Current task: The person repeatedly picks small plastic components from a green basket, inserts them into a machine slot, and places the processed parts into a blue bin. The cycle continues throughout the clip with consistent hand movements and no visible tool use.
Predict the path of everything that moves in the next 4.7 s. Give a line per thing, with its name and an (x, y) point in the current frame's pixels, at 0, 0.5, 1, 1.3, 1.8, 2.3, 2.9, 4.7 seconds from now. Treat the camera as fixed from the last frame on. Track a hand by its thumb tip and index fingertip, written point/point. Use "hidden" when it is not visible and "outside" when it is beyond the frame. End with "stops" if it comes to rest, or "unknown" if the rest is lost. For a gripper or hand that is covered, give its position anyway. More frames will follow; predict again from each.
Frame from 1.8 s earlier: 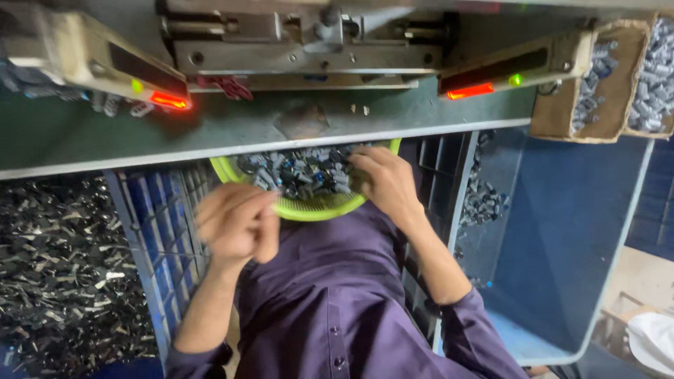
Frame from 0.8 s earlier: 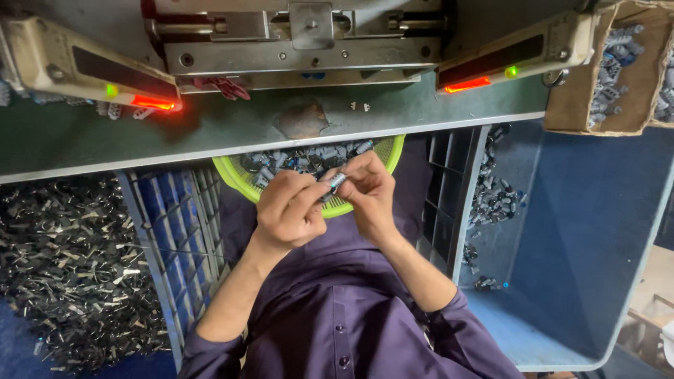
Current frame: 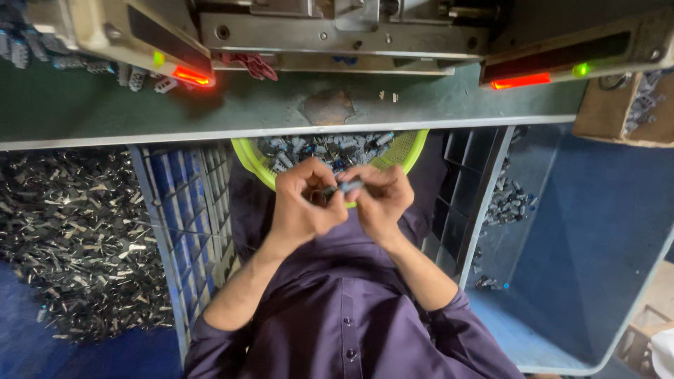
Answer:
grey lock cylinder with blue cap: (351, 186) (360, 177) (354, 189) (351, 188) (350, 185) (367, 6) (365, 0) hidden
key with black head: (322, 194) (282, 195) (334, 219) (326, 212) (316, 200) (256, 119) (233, 180) hidden
left hand: (346, 192)/(330, 189) (339, 183)/(330, 172) (336, 200)/(353, 180) (345, 187)/(350, 177) (340, 184)/(347, 173) (292, 98)/(274, 118) (261, 156)/(270, 165) (273, 196)/(281, 188)
right hand: (351, 180)/(369, 175) (366, 173)/(364, 164) (355, 190)/(359, 185) (360, 178)/(356, 177) (347, 185)/(350, 172) (398, 22)/(394, 5) (329, 169)/(328, 157) (387, 23)/(368, 14)

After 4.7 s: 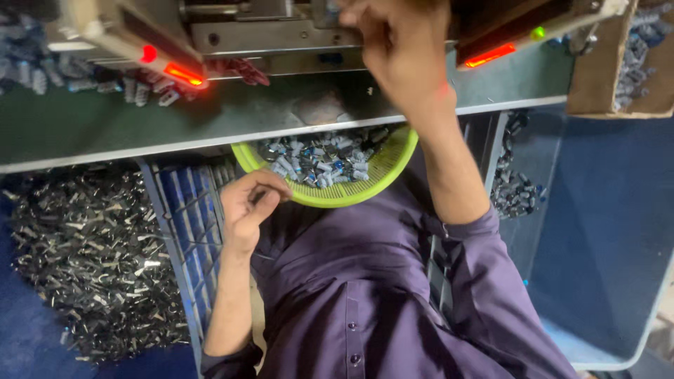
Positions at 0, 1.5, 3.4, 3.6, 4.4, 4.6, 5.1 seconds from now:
grey lock cylinder with blue cap: hidden hidden hidden hidden (336, 174) (337, 168) (338, 9)
key with black head: hidden hidden hidden hidden (319, 191) (307, 211) hidden
left hand: (274, 197)/(282, 190) (341, 169)/(342, 153) (321, 183)/(323, 190) (310, 189)/(312, 195) (311, 188)/(315, 181) (289, 207)/(298, 203) (217, 235)/(272, 220)
right hand: (364, 19)/(344, 12) (373, 165)/(373, 146) unknown

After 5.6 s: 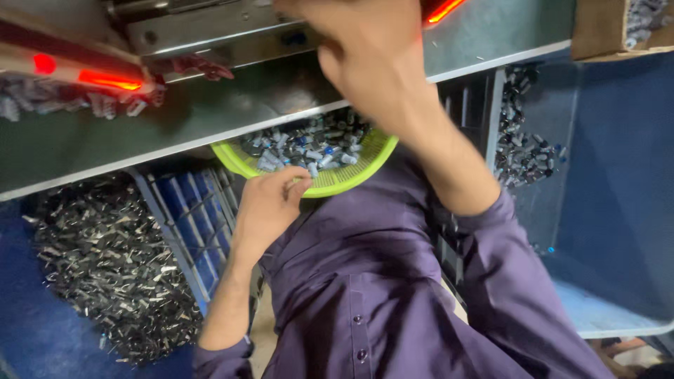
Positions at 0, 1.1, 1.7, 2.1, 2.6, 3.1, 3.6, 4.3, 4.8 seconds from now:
grey lock cylinder with blue cap: hidden (361, 154) (349, 159) (348, 162) (354, 144) outside outside hidden hidden
key with black head: hidden (346, 160) (330, 168) (322, 178) hidden hidden hidden hidden hidden
grey lock cylinder with blue cap: hidden hidden hidden hidden hidden hidden hidden (308, 169) (316, 46)
left hand: (306, 182)/(305, 175) (346, 175)/(327, 150) (337, 174)/(302, 156) (331, 175)/(325, 168) (310, 189)/(303, 180) (290, 183)/(306, 192) (271, 177)/(284, 184) (286, 186)/(291, 176) (216, 226)/(236, 211)
right hand: (335, 34)/(319, 16) (370, 147)/(374, 146) (355, 157)/(363, 153) (357, 162)/(364, 152) (353, 153)/(355, 127) outside (298, 162)/(298, 130) (314, 172)/(317, 154) (321, 51)/(344, 35)

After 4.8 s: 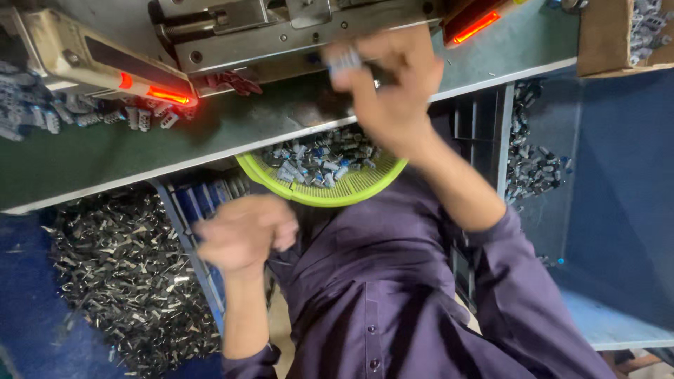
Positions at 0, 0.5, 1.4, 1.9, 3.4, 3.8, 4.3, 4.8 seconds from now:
grey lock cylinder with blue cap: hidden hidden hidden hidden hidden hidden (362, 169) (373, 104)
left hand: (243, 232)/(263, 217) (330, 185)/(326, 165) (329, 188)/(329, 188) (339, 189)/(335, 184) (352, 156)/(349, 160) (350, 174)/(347, 172) (344, 182)/(346, 173) (328, 180)/(331, 169)
right hand: (347, 68)/(371, 53) (341, 17)/outside (355, 183)/(356, 168) (360, 176)/(368, 162) (366, 59)/(361, 57) (368, 172)/(369, 159) (362, 176)/(374, 161) (367, 107)/(390, 87)

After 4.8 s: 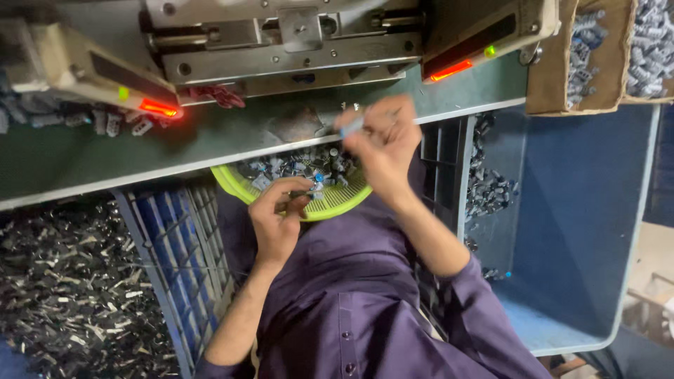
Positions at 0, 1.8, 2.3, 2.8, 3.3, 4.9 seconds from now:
grey lock cylinder with blue cap: hidden hidden hidden hidden (330, 191) (297, 35)
left hand: (304, 195)/(307, 185) (154, 346)/(163, 337) (298, 183)/(292, 182) (307, 174)/(306, 177) (319, 188)/(316, 185) (271, 209)/(281, 208)
right hand: (346, 129)/(369, 113) (337, 153)/(357, 137) unknown

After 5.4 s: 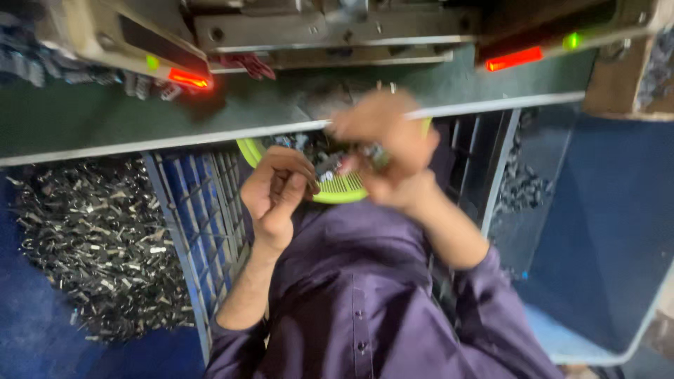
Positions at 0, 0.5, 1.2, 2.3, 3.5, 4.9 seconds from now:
grey lock cylinder with blue cap: hidden (353, 170) (361, 162) (510, 121) hidden hidden
left hand: (300, 175)/(303, 171) (333, 179)/(328, 176) (226, 340)/(223, 327) (318, 183)/(317, 165) (310, 163)/(308, 159) (344, 192)/(331, 192)
right hand: (345, 153)/(352, 137) (355, 171)/(372, 160) (359, 172)/(369, 160) (504, 122)/(522, 126) (382, 160)/(382, 133) (345, 182)/(365, 174)

